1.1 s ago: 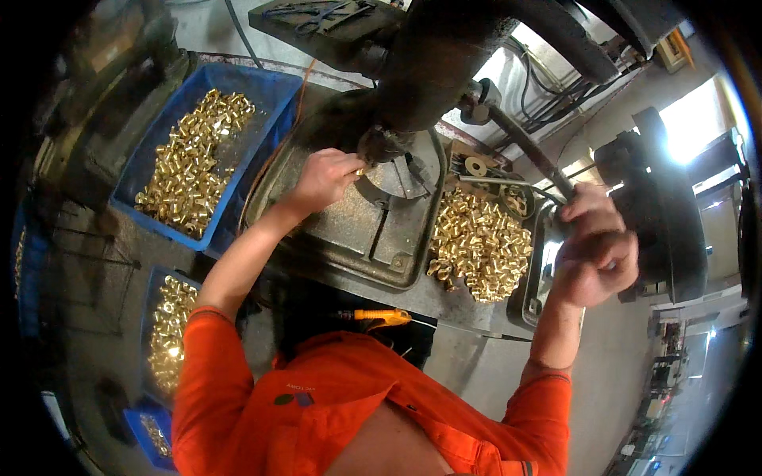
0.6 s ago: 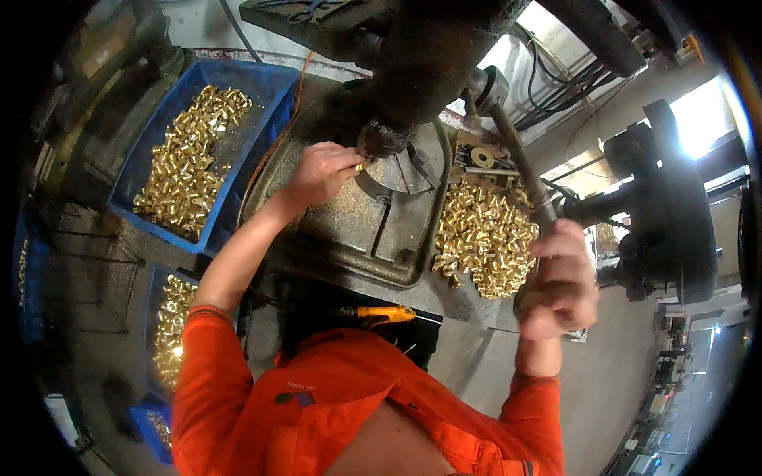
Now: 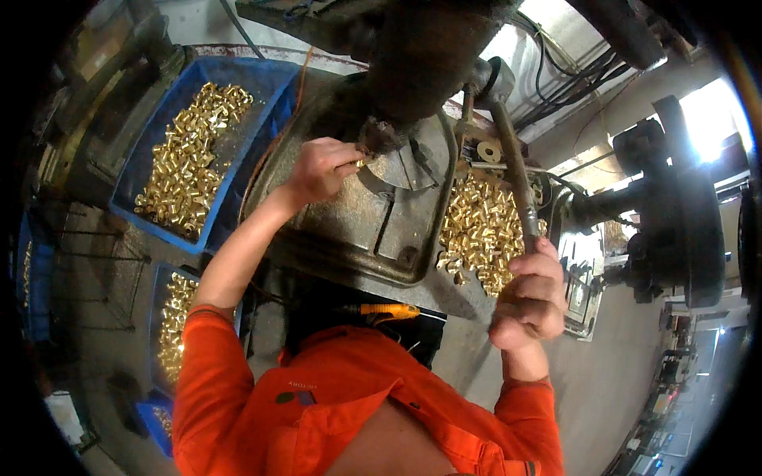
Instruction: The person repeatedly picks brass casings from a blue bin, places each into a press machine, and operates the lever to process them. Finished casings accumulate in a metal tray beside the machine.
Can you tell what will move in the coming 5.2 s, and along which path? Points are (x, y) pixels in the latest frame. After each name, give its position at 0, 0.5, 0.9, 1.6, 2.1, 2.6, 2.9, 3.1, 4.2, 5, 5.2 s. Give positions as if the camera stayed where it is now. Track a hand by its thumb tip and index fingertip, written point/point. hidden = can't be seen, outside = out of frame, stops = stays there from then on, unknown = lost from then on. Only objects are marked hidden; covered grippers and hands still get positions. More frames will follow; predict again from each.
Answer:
metal press lever: (517, 176) (591, 166) (629, 168) (574, 125) (577, 122) (581, 125) (587, 137) (577, 129) (558, 146) (519, 172) (560, 154)
brass casing: (360, 163) (360, 163) (461, 252) hidden hidden hidden hidden hidden hidden hidden hidden
left hand: (356, 166)/(359, 157) (356, 168)/(360, 156) (448, 259)/(458, 256) (422, 276)/(427, 263) (221, 150)/(229, 139) (241, 162)/(243, 154) (242, 164)/(243, 155) (235, 148)/(235, 140) (360, 154)/(357, 145) stops
right hand: (501, 315)/(520, 308) (625, 234)/(629, 250) (651, 176)/(669, 186) (643, 198)/(667, 213) (682, 216)/(675, 207) (684, 212)/(678, 210) (675, 222)/(673, 223) (662, 212)/(670, 223) (608, 243)/(631, 262) (500, 330)/(530, 302) (627, 239)/(618, 264)

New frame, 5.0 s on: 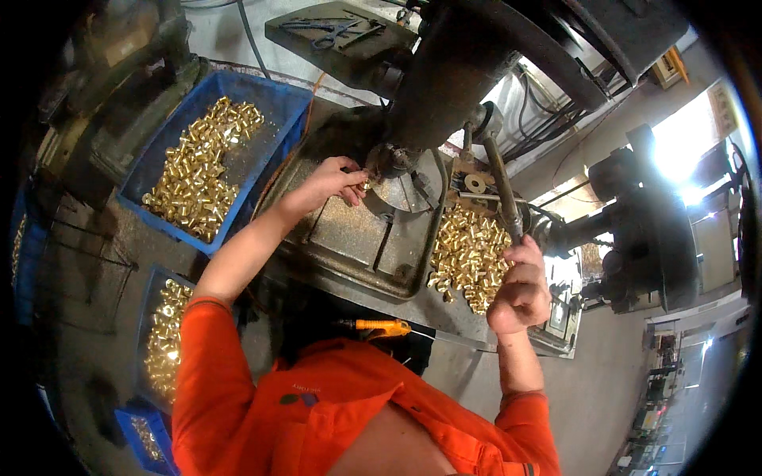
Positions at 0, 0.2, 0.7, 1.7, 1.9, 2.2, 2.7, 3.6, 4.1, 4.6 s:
metal press lever: (504, 190) (535, 174) (548, 155) (506, 201) (525, 192) (579, 165) (558, 153) (547, 154) stops
brass casing: (364, 186) (369, 184) (369, 181) (372, 181) (366, 183) (384, 212) hidden hidden hidden hidden
left hand: (367, 175)/(362, 175) (363, 178)/(358, 174) (356, 191)/(367, 181) (358, 191)/(371, 182) (359, 188)/(366, 180) (376, 218)/(383, 210) (453, 293)/(456, 297) (217, 153)/(223, 138) (241, 180)/(243, 166) (240, 195)/(242, 186)
right hand: (495, 315)/(516, 297) (589, 232)/(585, 254) (602, 221)/(622, 220) (496, 314)/(509, 300) (529, 289)/(540, 279) (613, 176)/(627, 186) (599, 177)/(615, 187) (618, 220)/(620, 207) (623, 222)/(616, 232) (605, 230)/(610, 230)

